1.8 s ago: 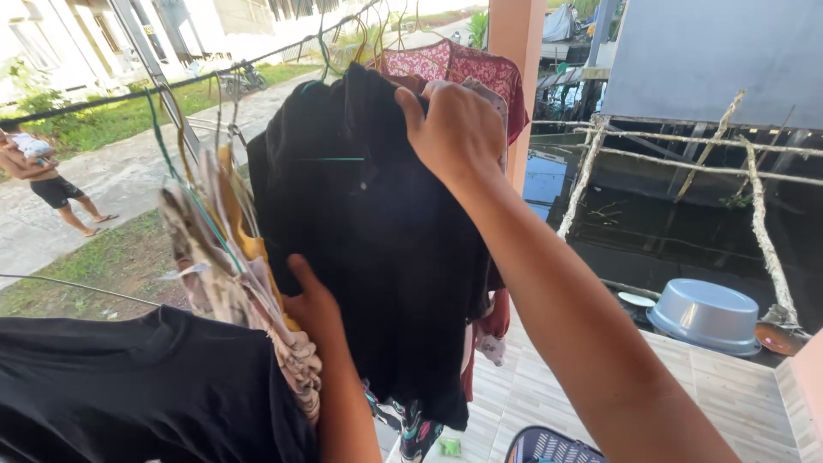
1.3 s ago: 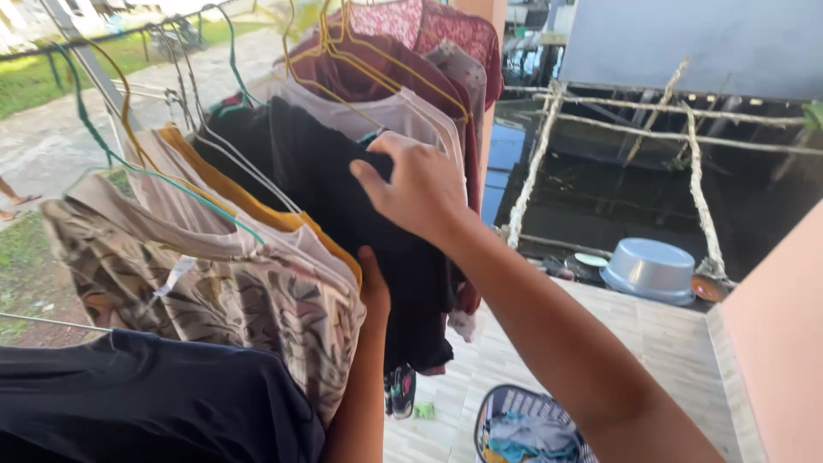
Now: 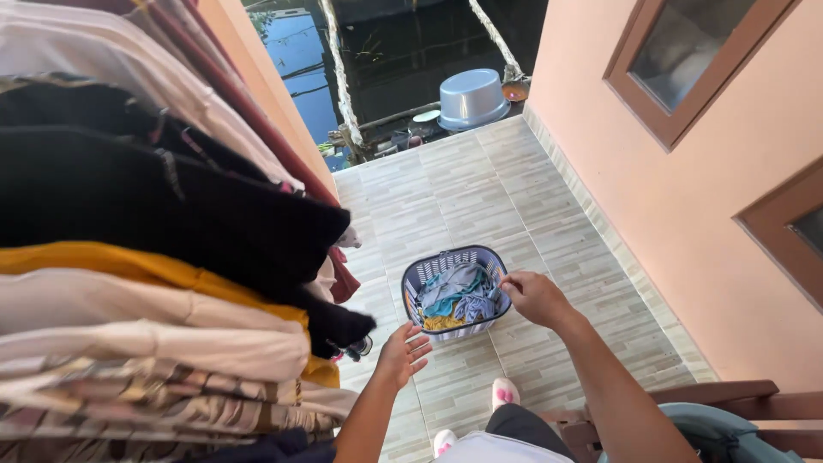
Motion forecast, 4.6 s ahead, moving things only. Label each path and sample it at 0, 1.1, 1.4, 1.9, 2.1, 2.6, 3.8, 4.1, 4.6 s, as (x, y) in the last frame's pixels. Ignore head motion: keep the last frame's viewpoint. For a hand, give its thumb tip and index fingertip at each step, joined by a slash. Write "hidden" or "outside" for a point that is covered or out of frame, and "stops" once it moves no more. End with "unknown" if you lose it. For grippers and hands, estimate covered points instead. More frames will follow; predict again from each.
mustard yellow shirt: (441, 323) (441, 323) (441, 323) (441, 323) (441, 323) (441, 323) (440, 319) (452, 324) (462, 287)
purple laundry basket: (455, 292) (455, 292) (455, 292) (483, 272) (490, 267) (492, 246) (483, 206) (489, 199) (498, 175)
lavender patterned garment: (477, 306) (477, 306) (477, 306) (477, 306) (505, 285) (503, 287) (482, 303) stops
left hand: (408, 323)/(422, 328) (463, 249)/(467, 254) (456, 238)/(459, 243) (472, 248)/(467, 252) (472, 250)/(465, 253) (473, 252)/(469, 259) (448, 258)/(447, 266) (449, 259)/(444, 268) (439, 227)/(446, 240)
right hand: (503, 287)/(500, 288) (503, 234)/(501, 241) (497, 255)/(497, 260) (471, 273)/(478, 283) (484, 262)/(490, 271) (495, 271)/(498, 270) (466, 264)/(467, 268) (464, 273)/(470, 274) (495, 205)/(487, 212)

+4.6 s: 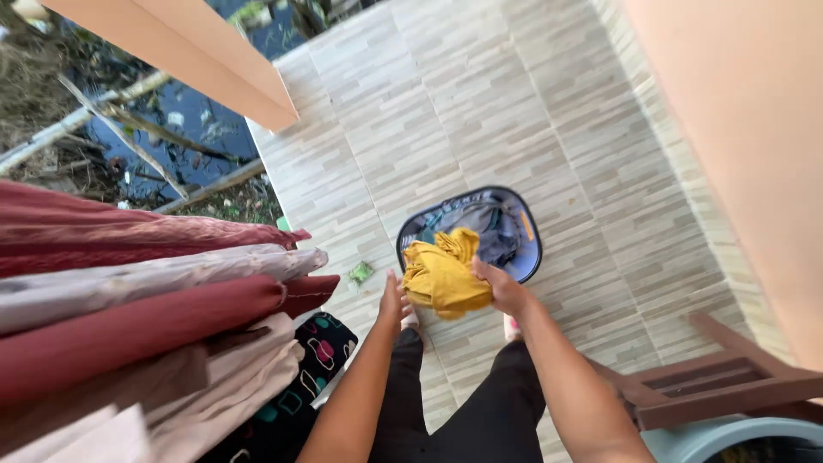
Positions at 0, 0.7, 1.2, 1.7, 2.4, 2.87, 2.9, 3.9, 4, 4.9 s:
mustard yellow shirt: (445, 274) (493, 230) (493, 242) (534, 260) (508, 256) (545, 277) (549, 278) (512, 276) (510, 277) (506, 291)
left hand: (390, 270)/(405, 277) (348, 395)/(375, 384) outside (513, 393)/(480, 283) (470, 462)/(452, 364) (558, 404)/(558, 360) (552, 382)/(553, 353) outside/(520, 406) outside/(507, 418) (526, 462)/(557, 422)
right hand: (477, 259)/(462, 274) (653, 441)/(606, 400) outside outside/(799, 426) (628, 424)/(607, 386) outside/(628, 462) outside (611, 422)/(598, 405) (633, 422)/(606, 375) outside

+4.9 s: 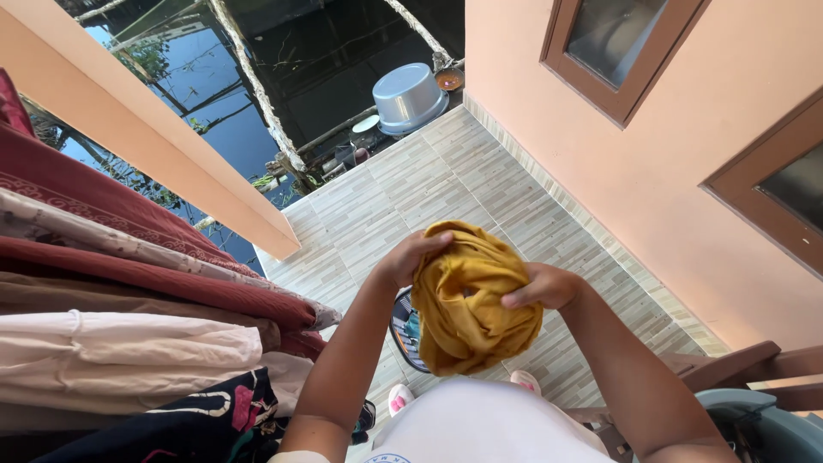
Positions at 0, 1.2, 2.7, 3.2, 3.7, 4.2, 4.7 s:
mustard yellow shirt: (473, 298) (508, 277) (489, 276) (503, 247) (480, 255) (443, 258) (419, 263)
left hand: (446, 235)/(464, 241) (481, 256)/(475, 252) (468, 200)/(483, 206) (453, 226)/(467, 196) (411, 215)/(453, 196) (401, 202)/(450, 185) (345, 203)/(403, 198)
right hand: (502, 309)/(471, 285) (549, 217)/(501, 206) (530, 224)/(496, 226) (510, 217)/(495, 202) (527, 194)/(500, 194) (511, 216)/(494, 229) (450, 219)/(434, 216)

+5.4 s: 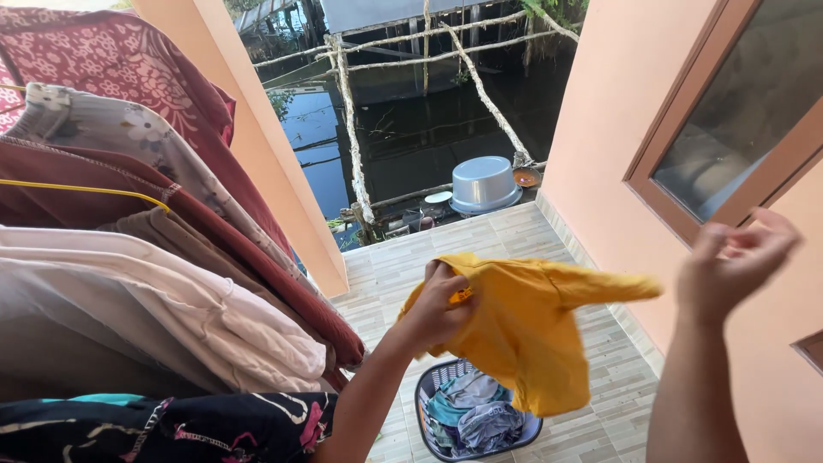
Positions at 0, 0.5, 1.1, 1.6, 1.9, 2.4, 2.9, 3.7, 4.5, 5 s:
mustard yellow shirt: (521, 322) (454, 338) (534, 405) (620, 450) outside outside outside outside outside outside
left hand: (476, 299)/(479, 282) (418, 313)/(404, 303) (476, 370)/(478, 375) (540, 391)/(525, 400) outside outside outside outside outside outside
right hand: (720, 243)/(747, 224) (480, 298)/(473, 290) (575, 366)/(572, 363) (720, 426)/(716, 422) outside outside outside outside outside outside

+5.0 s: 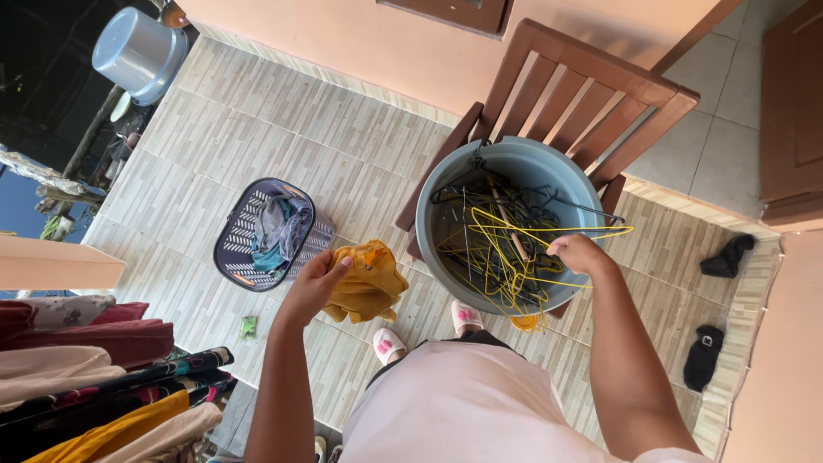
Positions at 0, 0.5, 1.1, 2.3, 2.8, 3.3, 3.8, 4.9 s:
mustard yellow shirt: (364, 282) (371, 283) (370, 278) (373, 277) (372, 319) (284, 377) (194, 333) (243, 310)
yellow wire hanger: (540, 244) (524, 244) (538, 223) (374, 245) (373, 285) (409, 184) (279, 207) (243, 188)
yellow wire hanger: (521, 264) (531, 269) (531, 253) (560, 272) (560, 272) (560, 272) (560, 272) hidden
left hand: (348, 258)/(355, 263) (357, 256)/(362, 264) (360, 257)/(364, 263) (344, 228)/(359, 237) (358, 293)/(356, 300) (253, 308)/(259, 301) (18, 358)/(35, 346) (5, 250)/(34, 251)
right hand: (558, 248)/(548, 252) (543, 247)/(536, 251) (583, 230)/(579, 231) (442, 264)/(461, 264) (398, 236)/(381, 250) (431, 155)/(428, 204) (250, 190)/(279, 212) (198, 180)/(257, 180)

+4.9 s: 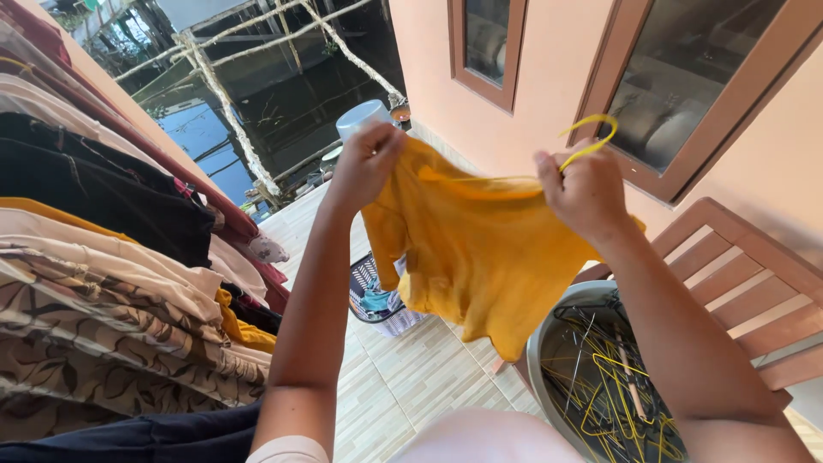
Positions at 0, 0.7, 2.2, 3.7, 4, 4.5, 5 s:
mustard yellow shirt: (476, 251) (552, 260) (526, 299) (106, 386) (17, 388) (43, 417) (60, 373)
yellow wire hanger: (547, 177) (634, 161) (490, 242) outside outside outside hidden
left hand: (401, 137)/(401, 147) (454, 232)/(450, 230) (422, 266)/(415, 238) outside outside (143, 384)/(43, 430) (326, 306)/(308, 293)
right hand: (536, 157)/(550, 179) (634, 130)/(654, 170) (495, 243)/(504, 242) outside outside outside (319, 241)/(323, 243)

